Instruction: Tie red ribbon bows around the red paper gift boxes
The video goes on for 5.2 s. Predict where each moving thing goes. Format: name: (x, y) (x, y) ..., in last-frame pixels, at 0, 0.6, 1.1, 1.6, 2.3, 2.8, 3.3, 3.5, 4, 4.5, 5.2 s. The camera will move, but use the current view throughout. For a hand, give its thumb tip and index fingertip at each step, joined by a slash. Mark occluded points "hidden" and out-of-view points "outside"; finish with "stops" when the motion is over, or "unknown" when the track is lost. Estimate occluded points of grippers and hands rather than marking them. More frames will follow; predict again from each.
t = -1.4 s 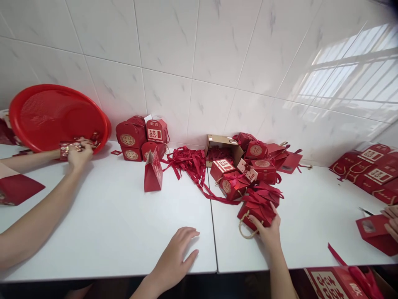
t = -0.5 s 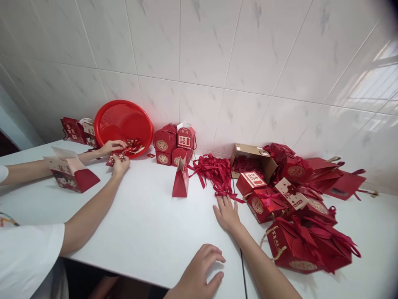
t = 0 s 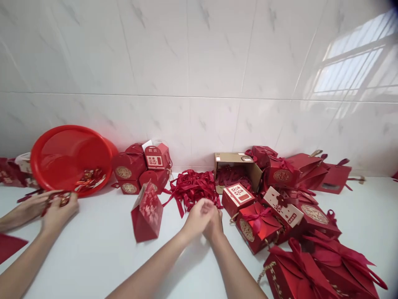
red floral triangular gift box: (147, 213) (147, 213) (147, 213) (147, 213) (147, 213) (147, 213) (152, 211) (179, 201) (194, 203) (195, 209) (204, 194)
red handle strap with gold fastener: hidden hidden (228, 169) (192, 193) (197, 199) (177, 205) (178, 203) (194, 194) (192, 193) (194, 189) (195, 183)
left hand: (212, 209)/(214, 206) (233, 173)/(230, 170) (228, 170)/(228, 172) (190, 181)/(186, 186) (195, 190)/(204, 184) (193, 182)/(196, 183) (157, 188)/(154, 178) (174, 182)/(169, 167) (186, 176)/(185, 166) (189, 177)/(189, 186) (194, 189)/(188, 180)
right hand: (201, 213)/(199, 210) (202, 209)/(200, 199) (208, 208)/(203, 203) (201, 193)/(201, 176) (202, 191)/(203, 190) (200, 189)/(202, 187) (200, 192)/(202, 191) (194, 194)/(195, 194) (196, 192)/(198, 192) (198, 188)/(198, 189) (210, 178)/(218, 176)

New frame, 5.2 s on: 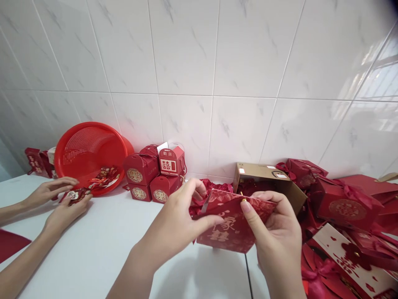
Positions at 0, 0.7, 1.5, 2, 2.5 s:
red floral triangular gift box: (229, 222) (217, 235) (225, 231) (224, 221) (235, 221)
red handle strap with gold fastener: (221, 208) (204, 219) (213, 236) (213, 243) (214, 265)
left hand: (220, 217)/(211, 200) (206, 206)/(218, 202) (215, 230)/(236, 227) (222, 236)/(235, 219) (223, 236)/(246, 257)
right hand: (246, 204)/(257, 201) (227, 228)/(238, 225) (230, 225)/(240, 223) (235, 238)/(252, 248) (235, 237)/(253, 251)

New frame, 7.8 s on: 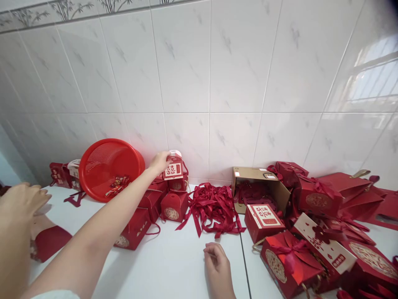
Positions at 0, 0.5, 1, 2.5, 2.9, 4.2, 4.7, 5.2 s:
red box with white label and red cord handle: (175, 167) (192, 285) outside (208, 285) outside (204, 278) (206, 261) (207, 251)
long red satin ribbon: hidden hidden hidden (284, 254) (235, 277) outside (310, 271) (280, 279)
left hand: (173, 160)/(173, 158) (165, 252)/(173, 260) outside/(217, 285) (223, 282)/(221, 279) (225, 240)/(225, 251) (198, 260)/(222, 259) (206, 252)/(205, 248) (207, 237)/(213, 245)
right hand: (207, 254)/(204, 255) (228, 248)/(224, 245) (224, 249)/(223, 237) (292, 221)/(291, 222) (236, 241)/(254, 261) unknown

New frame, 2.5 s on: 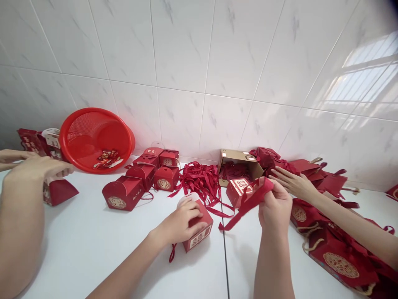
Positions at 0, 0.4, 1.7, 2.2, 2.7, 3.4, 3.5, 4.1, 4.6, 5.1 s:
red box with white label and red cord handle: (195, 224) (194, 225) (194, 220) (193, 214) (195, 208) (196, 209) (196, 208) (194, 208) (192, 209) (198, 212)
long red satin ribbon: (250, 201) (216, 213) (243, 231) (264, 214) (245, 220) (221, 227) (221, 227) (210, 221) (222, 201) (204, 206)
left hand: (206, 224)/(205, 223) (212, 191)/(211, 200) (188, 211)/(206, 210) (193, 209)/(193, 206) (195, 199)/(199, 204) (200, 203)/(202, 205) (200, 202)/(202, 205) (204, 190)/(208, 196) (194, 186)/(189, 184) (197, 193)/(196, 191)
right hand: (259, 180)/(258, 182) (219, 194)/(230, 205) unknown

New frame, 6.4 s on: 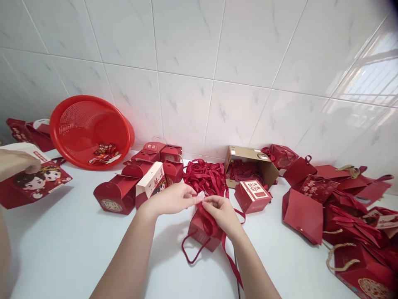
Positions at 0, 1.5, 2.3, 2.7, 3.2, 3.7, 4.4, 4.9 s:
red box with white label and red cord handle: (206, 227) outside outside stops
long red satin ribbon: (210, 218) (235, 282) (254, 296) (247, 265) (266, 280) (268, 286) (268, 284) (266, 287)
left hand: (203, 198)/(195, 205) (206, 263)/(190, 266) (181, 271)/(175, 297) (175, 250)/(181, 250) (162, 233)/(164, 222) (203, 230)/(199, 215) (197, 223)/(192, 203) (199, 224)/(196, 209)
right hand: (202, 203)/(202, 205) (229, 258)/(241, 279) (254, 277)/outside (264, 264)/(252, 266) (290, 257)/(279, 250) (282, 241)/(270, 229) (280, 243)/(270, 235) (278, 245)/(267, 231)

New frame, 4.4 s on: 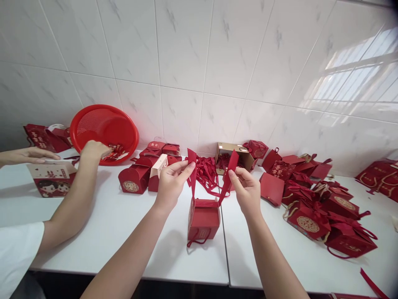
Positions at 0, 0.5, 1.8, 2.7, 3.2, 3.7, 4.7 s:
long red satin ribbon: (225, 187) (224, 187) (209, 187) (224, 220) (199, 214) (201, 214) (216, 215)
left hand: (196, 165)/(193, 162) (197, 163)/(195, 162) (202, 183)/(204, 176) (177, 209)/(178, 207) (192, 212)/(193, 208) (193, 212)/(189, 207) (197, 214)/(203, 207)
right hand: (230, 173)/(229, 174) (230, 174)/(227, 172) (222, 188)/(212, 183) (235, 205)/(233, 201) (204, 222)/(203, 203) (212, 213)/(213, 205) (221, 212)/(220, 221)

